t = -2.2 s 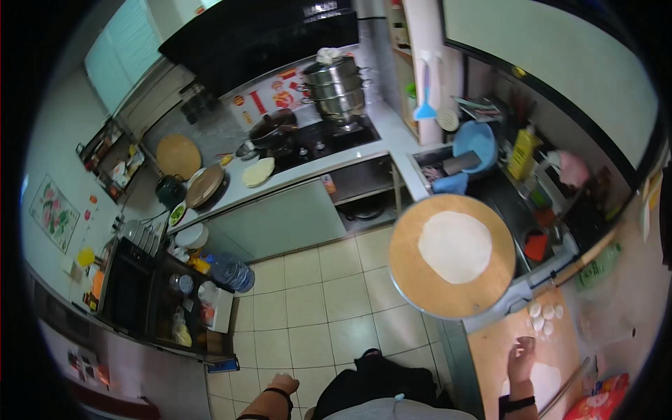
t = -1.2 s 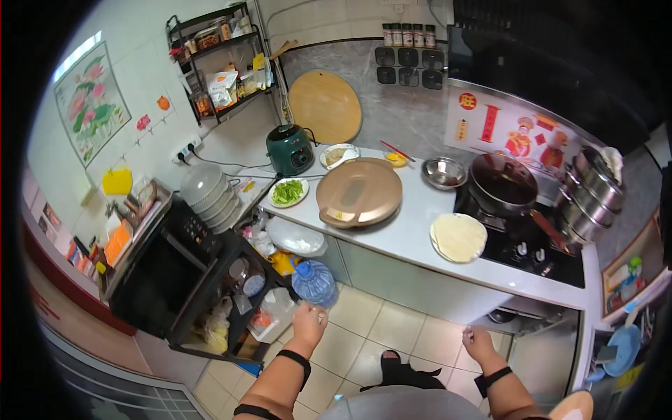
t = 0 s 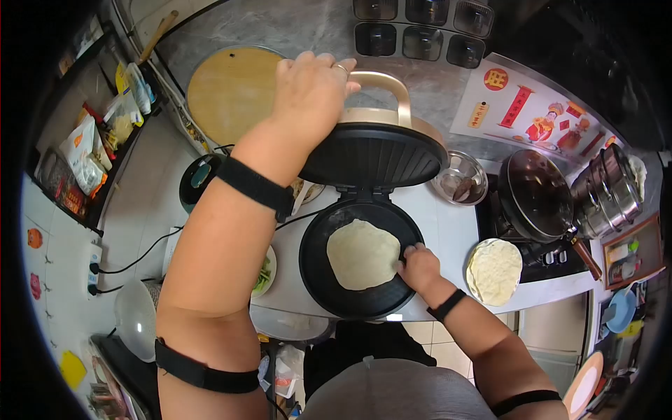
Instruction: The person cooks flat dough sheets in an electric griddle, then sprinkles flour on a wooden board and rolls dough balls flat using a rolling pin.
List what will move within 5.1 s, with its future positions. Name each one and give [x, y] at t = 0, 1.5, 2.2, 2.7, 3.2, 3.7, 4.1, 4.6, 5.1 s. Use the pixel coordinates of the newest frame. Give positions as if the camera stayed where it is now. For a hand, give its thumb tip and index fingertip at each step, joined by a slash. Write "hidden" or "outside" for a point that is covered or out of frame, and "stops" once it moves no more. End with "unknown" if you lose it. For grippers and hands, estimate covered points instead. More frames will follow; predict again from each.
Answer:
bronze electric griddle lid: [373, 147] [356, 142] [365, 134] [372, 134] [362, 131] stops
cooked flatbread: [363, 254] [496, 270] stops
left hand: [357, 86]/[352, 68] [346, 67]/[346, 50] [346, 53]/[343, 40] [378, 42]/[375, 24] [496, 364]/[497, 361] [547, 399]/[541, 397] [576, 391]/[572, 386] [574, 389]/[572, 386] [577, 394]/[577, 390]
right hand: [401, 262]/[408, 257] [499, 299]/[500, 294] [492, 371]/[488, 374] [486, 415]/[487, 414] outside outside outside [576, 407]/[573, 409] [584, 403]/[587, 399]

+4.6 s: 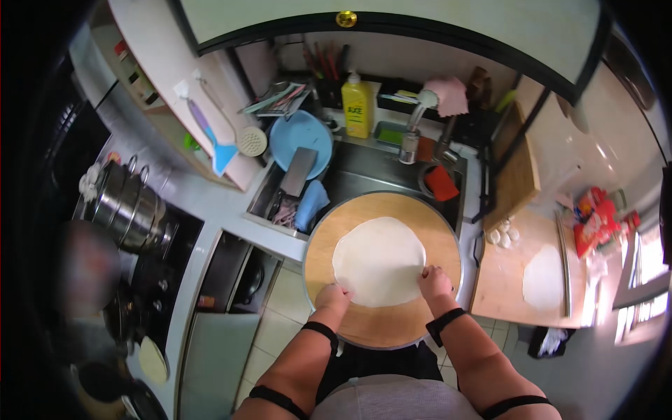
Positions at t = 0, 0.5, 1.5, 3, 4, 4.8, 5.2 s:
bronze electric griddle lid: [100, 380] [100, 380] [100, 380] [100, 380] [100, 390] [141, 413] [143, 410]
large round dough sheet: [379, 261] [378, 261] outside [141, 410] [122, 419] hidden hidden
left hand: [353, 293]/[344, 295] [364, 293]/[362, 287] outside outside/[146, 416] unknown
right hand: [420, 275]/[425, 278] [414, 267]/[412, 256] outside [152, 417]/[146, 412] [169, 419]/[164, 414] outside outside

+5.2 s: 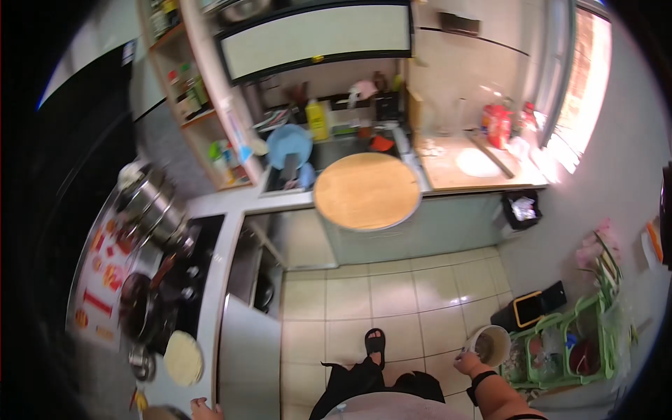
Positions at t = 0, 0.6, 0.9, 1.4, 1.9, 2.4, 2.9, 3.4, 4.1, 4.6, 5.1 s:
oval dough sheet: [478, 162] [478, 162] [478, 162] [476, 164] [475, 156] [470, 153] [418, 143] [352, 190] [358, 179] stops
round dough piece: hidden [429, 142] [429, 142] [429, 142] [429, 142] [429, 142] [429, 142] [429, 142] [429, 142] [430, 140] [456, 149]
small dough ball: hidden [437, 149] [437, 149] [437, 149] [437, 149] [437, 149] [437, 149] [437, 149] [437, 149] [446, 153] [455, 157]
left hand: [224, 403]/[205, 399] [437, 200]/[433, 203] [460, 178]/[453, 183] [464, 175]/[460, 179] [467, 172]/[457, 171] [464, 167]/[462, 169] [398, 140]/[392, 140] [346, 204]/[339, 202] [384, 183]/[379, 174] [442, 145]/[431, 139] [457, 159]/[452, 149]
right hand: [453, 364]/[456, 360] [515, 300]/[515, 305] [510, 193]/[511, 195] [496, 173]/[499, 174] [490, 152]/[490, 148] [483, 144]/[481, 144] [432, 126]/[427, 126] [385, 189]/[380, 191] [491, 164]/[493, 156] [499, 165]/[497, 159] [501, 164]/[500, 159]

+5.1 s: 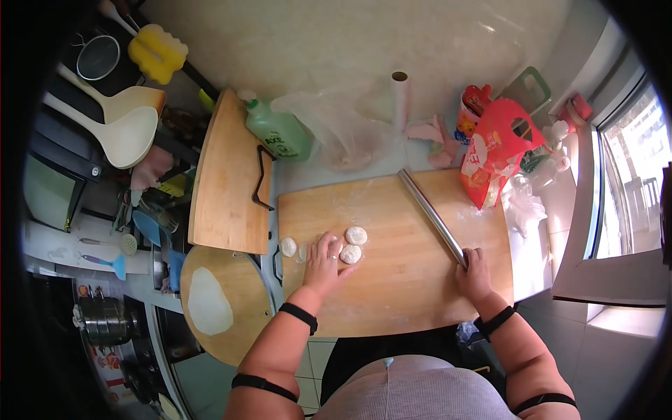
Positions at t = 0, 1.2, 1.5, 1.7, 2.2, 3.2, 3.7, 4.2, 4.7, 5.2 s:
steel rolling pin: [437, 223] [438, 220] [438, 221] [438, 222] [435, 222] [458, 233] stops
round dough piece: [356, 235] [361, 234] [363, 252] hidden hidden [367, 270] [368, 270] [369, 270] [370, 270] [356, 265]
left hand: [351, 267]/[344, 241] [365, 244]/[362, 227] [372, 261]/[367, 239] [392, 247]/[383, 214] [393, 252]/[386, 216] [367, 272]/[356, 261] [393, 269]/[386, 237] [393, 265]/[383, 231] [367, 267]/[360, 256] [359, 274]/[350, 266]
right hand: [463, 266]/[464, 251] [460, 264]/[464, 252] [461, 265]/[464, 253] [461, 264]/[464, 252] [459, 264]/[463, 250] [497, 151]/[494, 148] [484, 160]/[485, 160] [488, 159]/[488, 159] [463, 197]/[462, 190] [428, 255]/[425, 238]

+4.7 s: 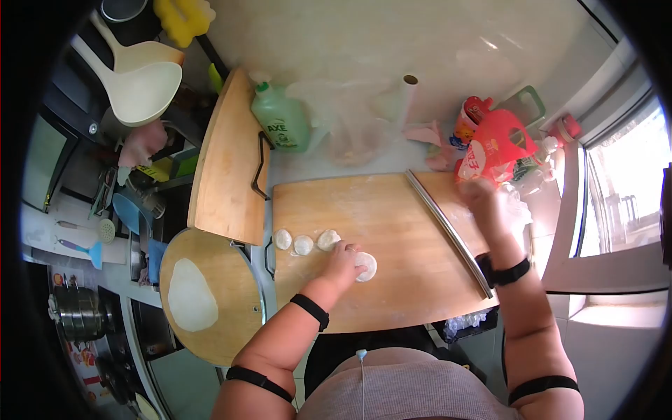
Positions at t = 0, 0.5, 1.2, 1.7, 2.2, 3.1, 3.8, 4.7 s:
steel rolling pin: [450, 232] [450, 232] [449, 238] [449, 236] [445, 247] [401, 280] [400, 246] [409, 266]
round dough piece: [363, 266] [351, 260] [378, 257] [380, 261] [383, 264] [385, 259] [385, 259] [393, 255]
left hand: [364, 262]/[357, 251] [358, 268]/[349, 260] [390, 269]/[385, 254] [413, 271]/[417, 236] [400, 248]/[393, 225] [354, 246]/[356, 232] [366, 230]/[359, 199] [388, 250]/[386, 243]
right hand: [463, 198]/[463, 191] [427, 250]/[425, 234] [463, 261]/[466, 248] [472, 280]/[479, 265] [468, 277]/[473, 264] [425, 291]/[424, 280] [417, 224]/[424, 202] [431, 274]/[430, 266]

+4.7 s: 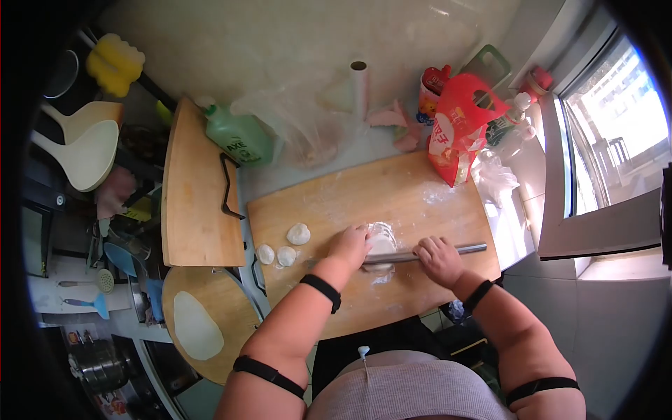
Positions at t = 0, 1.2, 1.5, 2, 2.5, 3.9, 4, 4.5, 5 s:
steel rolling pin: [397, 256] [388, 254] [391, 272] [397, 261] [412, 280] [400, 277] [398, 274] [398, 270] [388, 248]
round dough piece: [379, 248] [378, 254] [378, 254] [385, 252] [375, 258] [385, 262] stops
left hand: [371, 244]/[367, 237] [365, 243]/[351, 214] [371, 285]/[364, 250] [377, 247]/[366, 234] [357, 245]/[349, 240] [354, 289]/[345, 268] [354, 282]/[343, 262] [350, 278]/[342, 252] [340, 238]/[329, 216]
right hand: [420, 261]/[417, 253] [404, 243]/[415, 213] [410, 277]/[421, 246] [419, 263]/[416, 251] [438, 279]/[434, 272] [424, 270]/[414, 266] [424, 267]/[413, 262] [425, 264]/[415, 257] [387, 218]/[390, 190]

